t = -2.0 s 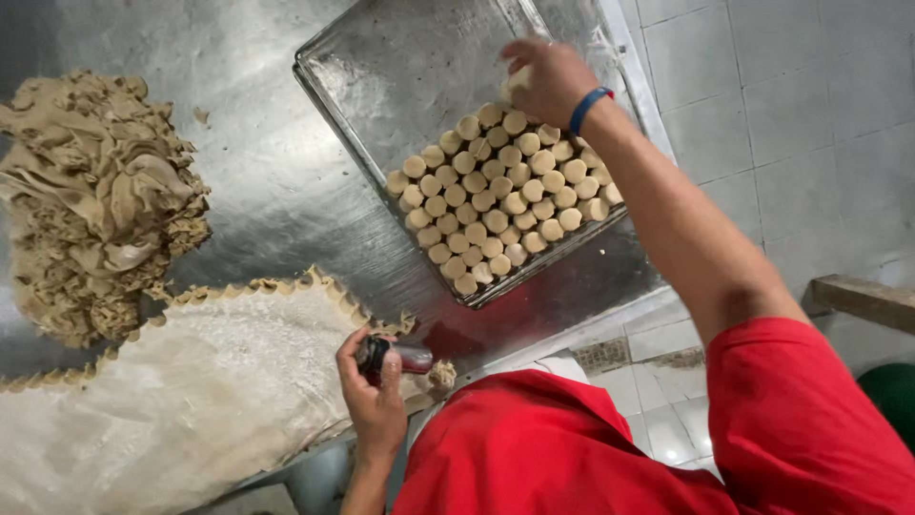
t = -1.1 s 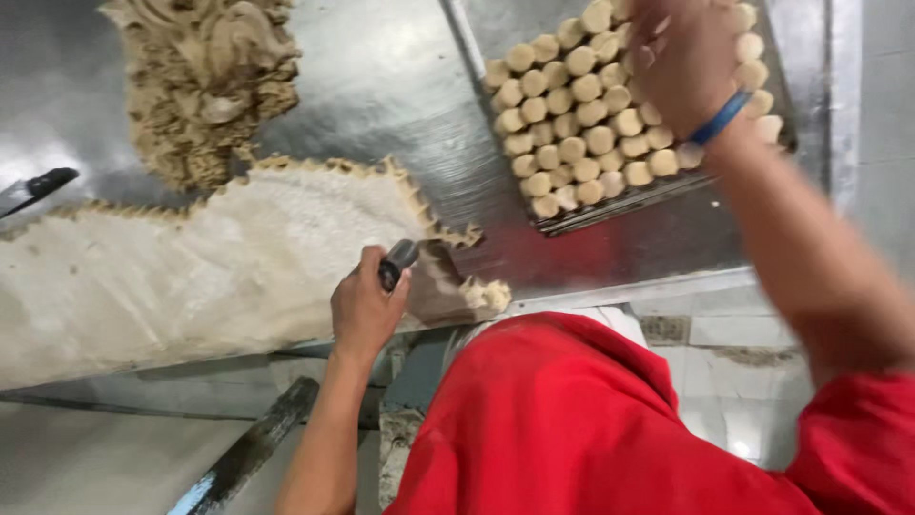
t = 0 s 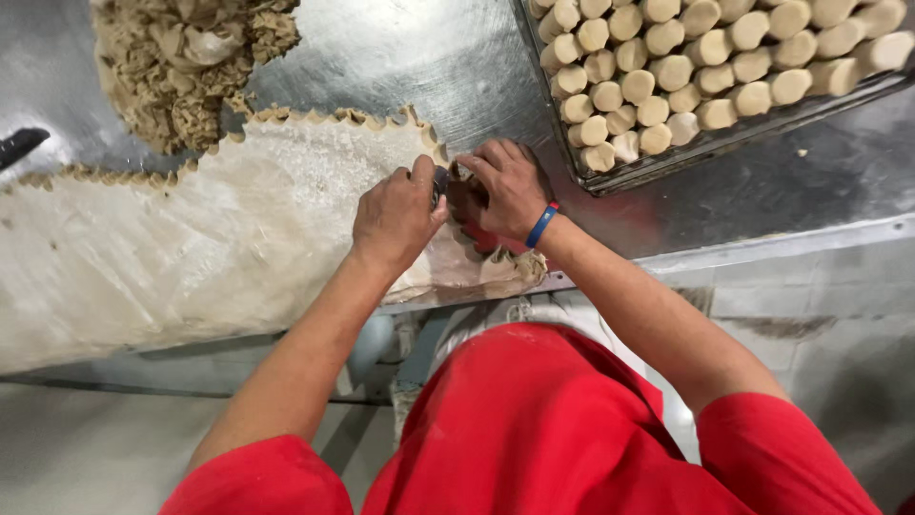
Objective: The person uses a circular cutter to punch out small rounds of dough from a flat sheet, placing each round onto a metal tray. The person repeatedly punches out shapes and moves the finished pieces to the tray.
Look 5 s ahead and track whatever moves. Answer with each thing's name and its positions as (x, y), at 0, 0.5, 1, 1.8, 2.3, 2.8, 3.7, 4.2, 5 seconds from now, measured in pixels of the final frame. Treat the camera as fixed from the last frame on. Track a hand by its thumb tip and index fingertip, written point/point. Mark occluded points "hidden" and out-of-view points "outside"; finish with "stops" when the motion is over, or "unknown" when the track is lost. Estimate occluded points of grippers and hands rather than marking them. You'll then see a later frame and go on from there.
cylindrical metal dough cutter: (436, 186) (408, 170) (436, 167) (399, 82) (434, 211) (417, 141) (457, 269) (479, 275) (497, 240)
stack of dough rounds: hidden hidden hidden (536, 38) outside hidden hidden hidden hidden
left hand: (443, 199)/(422, 170) (421, 193)/(398, 171) (441, 198)/(439, 173) (405, 101)/(334, 51) (445, 209)/(414, 195) (425, 159)/(405, 129) (468, 280)/(447, 257) (485, 290)/(467, 274) (489, 234)/(494, 231)
right hand: (471, 194)/(459, 165) (467, 169)/(453, 146) (458, 162)/(441, 142) outside outside outside (501, 283)/(498, 236) (504, 288)/(489, 245) (573, 231)/(558, 196)

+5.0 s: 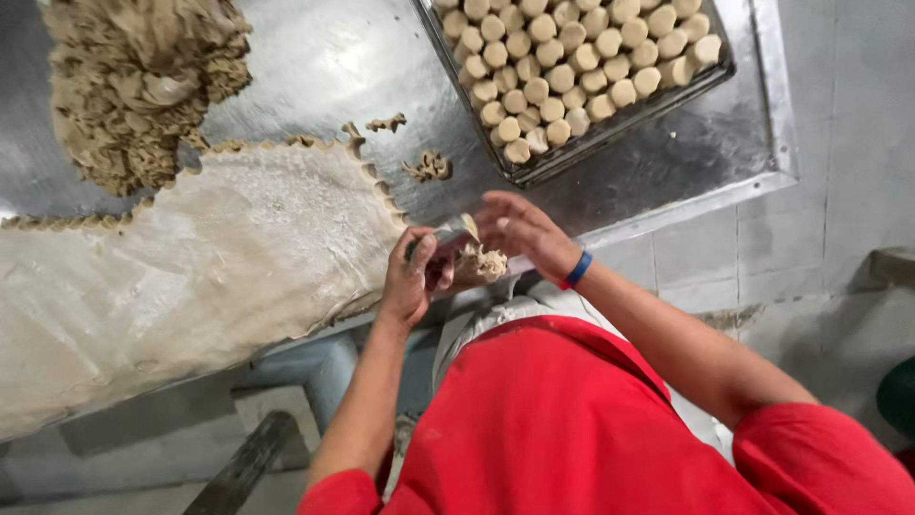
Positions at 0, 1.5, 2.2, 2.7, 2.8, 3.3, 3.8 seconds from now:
cylindrical metal dough cutter: (440, 243) (383, 280) (426, 264) (408, 257) (418, 251) (392, 242) (422, 262)
left hand: (432, 237)/(437, 237) (401, 282)/(364, 280) (435, 275)/(420, 257) (414, 269)/(395, 253) (422, 262)/(405, 246) (398, 259)/(375, 245) (418, 266)/(411, 243)
right hand: (504, 226)/(489, 201) (534, 10)/outside (442, 251)/(441, 245) (435, 257)/(430, 233) (434, 258)/(429, 240) (442, 244)/(429, 224) (452, 241)/(444, 226)

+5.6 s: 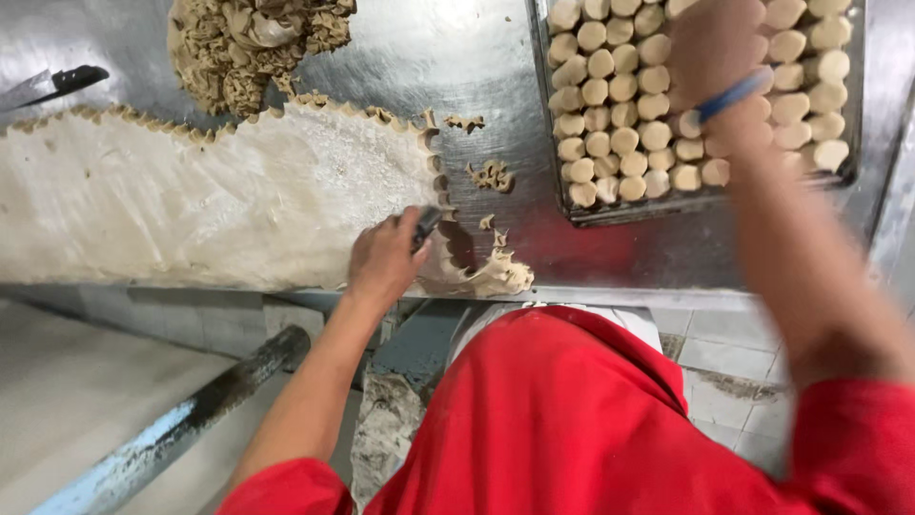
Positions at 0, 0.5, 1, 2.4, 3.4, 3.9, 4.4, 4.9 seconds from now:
cylindrical metal dough cutter: (425, 225) (443, 226) (438, 204) (542, 188) (549, 162) (527, 197) (489, 248) (493, 259)
left hand: (428, 247)/(413, 219) (450, 238)/(449, 208) (439, 216)/(427, 193) (555, 204)/(537, 172) (547, 148)/(521, 114) (526, 178)/(502, 149) (482, 223)/(468, 200) (512, 257)/(503, 234)
right hand: (650, 50)/outside (486, 209)/(476, 186) (455, 218)/(461, 200) (585, 144)/(526, 136) outside outside outside outside

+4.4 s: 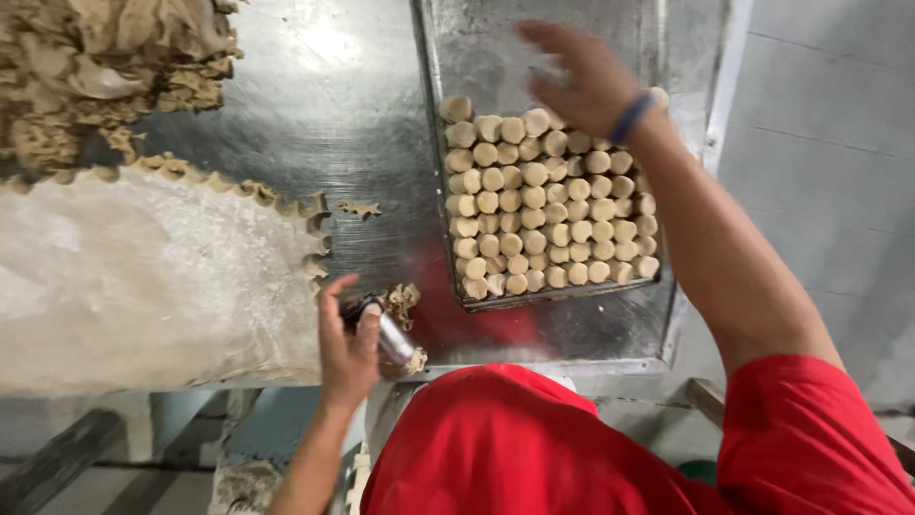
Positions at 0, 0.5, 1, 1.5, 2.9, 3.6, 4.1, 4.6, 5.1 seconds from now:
cylindrical metal dough cutter: (382, 330) (383, 337) (368, 347) (342, 378) (304, 270) (319, 232) (383, 273) (367, 279) (276, 357)
stack of dough rounds: (619, 83) (616, 118) (584, 115) (481, 99) hidden hidden (484, 110) stops
left hand: (374, 307)/(356, 279) (403, 335)/(392, 310) (384, 345)/(372, 323) (352, 358)/(341, 337) (311, 285)/(309, 257) (311, 255)/(316, 235) (396, 273)/(381, 233) (376, 284)/(348, 243) (288, 367)/(264, 346)
right hand: (525, 85)/(522, 28) (626, 118)/(635, 108) (572, 119)/(595, 97) (490, 87)/(479, 71) (350, 234)/(328, 209) (332, 214)/(313, 199) (409, 239)/(372, 214) (507, 110)/(509, 84) (390, 276)/(381, 245)

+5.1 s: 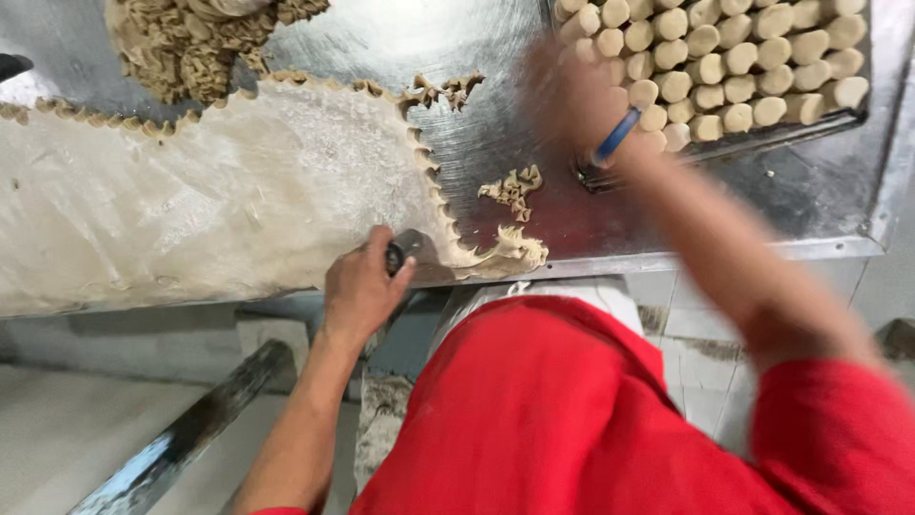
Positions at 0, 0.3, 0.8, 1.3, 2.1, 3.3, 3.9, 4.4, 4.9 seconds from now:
cylindrical metal dough cutter: (400, 252) (446, 248) (465, 253) (448, 230) (426, 216) (514, 123) (500, 165) (491, 189) (384, 208)
left hand: (412, 261)/(389, 241) (446, 263)/(435, 239) (460, 262)/(458, 235) (437, 244)/(429, 218) (435, 225)/(421, 206) (516, 109)/(482, 83) (503, 154)/(471, 136) (494, 179)/(464, 160) (400, 218)/(367, 204)
right hand: (502, 157)/(489, 123) (474, 234)/(467, 215) (499, 206)/(499, 181) (456, 242)/(455, 220) (448, 227)/(448, 216) outside outside outside (582, 42)/(593, 4)

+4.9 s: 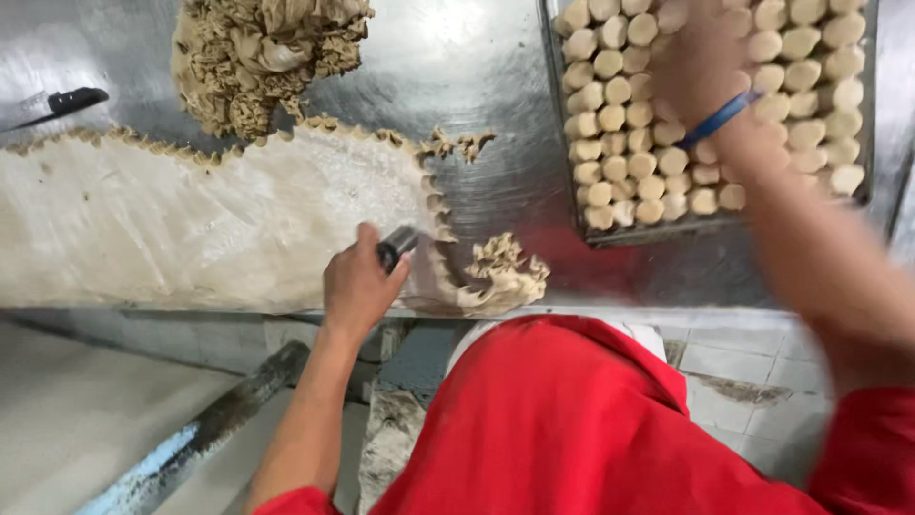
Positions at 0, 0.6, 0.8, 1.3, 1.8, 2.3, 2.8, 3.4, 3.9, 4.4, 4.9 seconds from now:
cylindrical metal dough cutter: (396, 248) (442, 233) (429, 259) (432, 220) (419, 205) (432, 215) (555, 205) (532, 241) (506, 253) (395, 255) (421, 181)
stack of dough rounds: hidden hidden hidden hidden hidden hidden (584, 152) outside outside hidden hidden
left hand: (410, 257)/(381, 242) (447, 247)/(441, 221) (437, 266)/(436, 239) (438, 232)/(425, 212) (425, 219)/(409, 197) (442, 223)/(438, 201) (571, 223)/(509, 173) (543, 242)/(511, 207) (504, 250)/(481, 224) (409, 260)/(372, 252) (424, 198)/(413, 168)
right hand: (590, 107)/(602, 74) (461, 233)/(462, 221) (470, 223)/(459, 200) (455, 221)/(453, 206) (450, 220)/(447, 191) (479, 256)/(480, 221) (623, 131)/(577, 115) outside outside (526, 39)/(513, 11) (436, 197)/(439, 173)

